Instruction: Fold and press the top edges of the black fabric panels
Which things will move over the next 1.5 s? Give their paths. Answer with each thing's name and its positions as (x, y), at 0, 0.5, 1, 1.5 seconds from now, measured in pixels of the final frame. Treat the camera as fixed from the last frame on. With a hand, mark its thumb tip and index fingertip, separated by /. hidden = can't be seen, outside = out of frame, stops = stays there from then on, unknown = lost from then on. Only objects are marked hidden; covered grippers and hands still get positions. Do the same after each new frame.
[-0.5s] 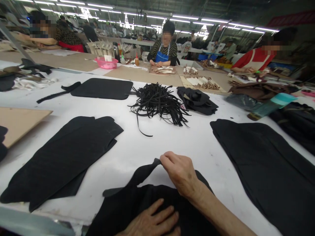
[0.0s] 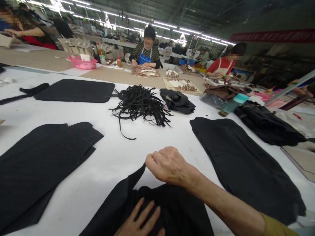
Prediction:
black fabric panel with slit: (148, 213) (151, 207) (153, 204) (157, 199)
left hand: (158, 231)/(164, 223) (154, 224)/(162, 223) (101, 182)/(104, 169) (102, 182)/(102, 187)
right hand: (155, 158)/(153, 162) (154, 152)/(159, 151) (188, 169)/(185, 160) (194, 164)/(195, 168)

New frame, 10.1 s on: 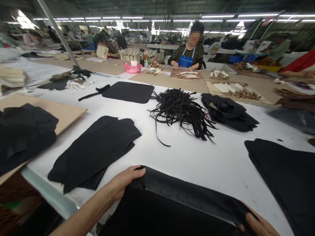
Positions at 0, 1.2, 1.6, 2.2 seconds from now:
black fabric panel with slit: (172, 216) (178, 220) stops
left hand: (148, 170)/(148, 172) (152, 185)/(152, 181) (148, 183)/(150, 175) (134, 176)/(142, 168)

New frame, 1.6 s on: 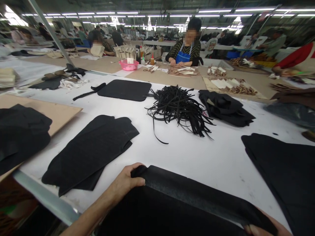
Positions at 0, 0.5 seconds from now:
left hand: (146, 182)/(148, 174) (131, 175)/(140, 167)

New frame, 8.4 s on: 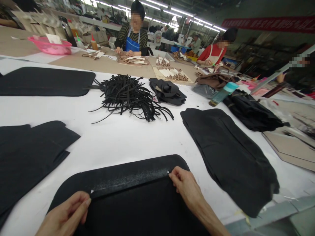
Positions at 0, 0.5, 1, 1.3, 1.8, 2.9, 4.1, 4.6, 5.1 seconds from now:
thin black strip: (132, 186) (136, 186) (138, 184) (138, 183) (138, 183) (137, 183) (132, 184) stops
right hand: (171, 173)/(174, 182) (171, 174)/(176, 183) (170, 174)/(176, 183) (170, 175)/(175, 183) (169, 176)/(174, 184) (143, 197)/(131, 186) (184, 183)/(175, 178) unknown

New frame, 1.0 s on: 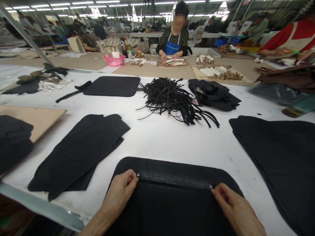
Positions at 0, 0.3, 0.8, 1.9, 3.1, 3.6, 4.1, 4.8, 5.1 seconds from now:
thin black strip: (174, 185) (174, 185) (173, 184) (172, 183) (167, 183) (172, 185) stops
thin black strip: hidden hidden hidden hidden hidden hidden (173, 220) (174, 178) (174, 178)
left hand: (137, 177)/(134, 185) (136, 176)/(134, 185) (134, 177)/(132, 184) (148, 195)/(163, 182) unknown
right hand: (213, 190)/(220, 203) (213, 191)/(219, 203) (212, 191)/(218, 203) (182, 200)/(170, 184) (235, 209)/(220, 197) unknown

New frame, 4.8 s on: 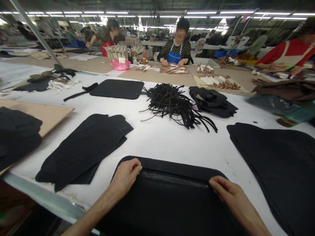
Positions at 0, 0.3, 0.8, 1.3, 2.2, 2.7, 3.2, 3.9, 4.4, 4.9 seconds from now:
thin black strip: (175, 176) (174, 176) (172, 176) (173, 176) (171, 175) (168, 175) (169, 175) (171, 176) stops
left hand: (140, 167)/(139, 173) (138, 167)/(138, 172) (137, 168)/(137, 172) (139, 167)/(137, 170) (136, 171)/(145, 170) unknown
right hand: (210, 180)/(211, 189) (208, 179)/(211, 189) (206, 179)/(211, 190) (207, 179)/(211, 191) (209, 178)/(212, 188) (210, 179)/(212, 187) (210, 180)/(214, 187) (180, 188)/(174, 174) (200, 192)/(184, 179) (219, 199)/(203, 183)

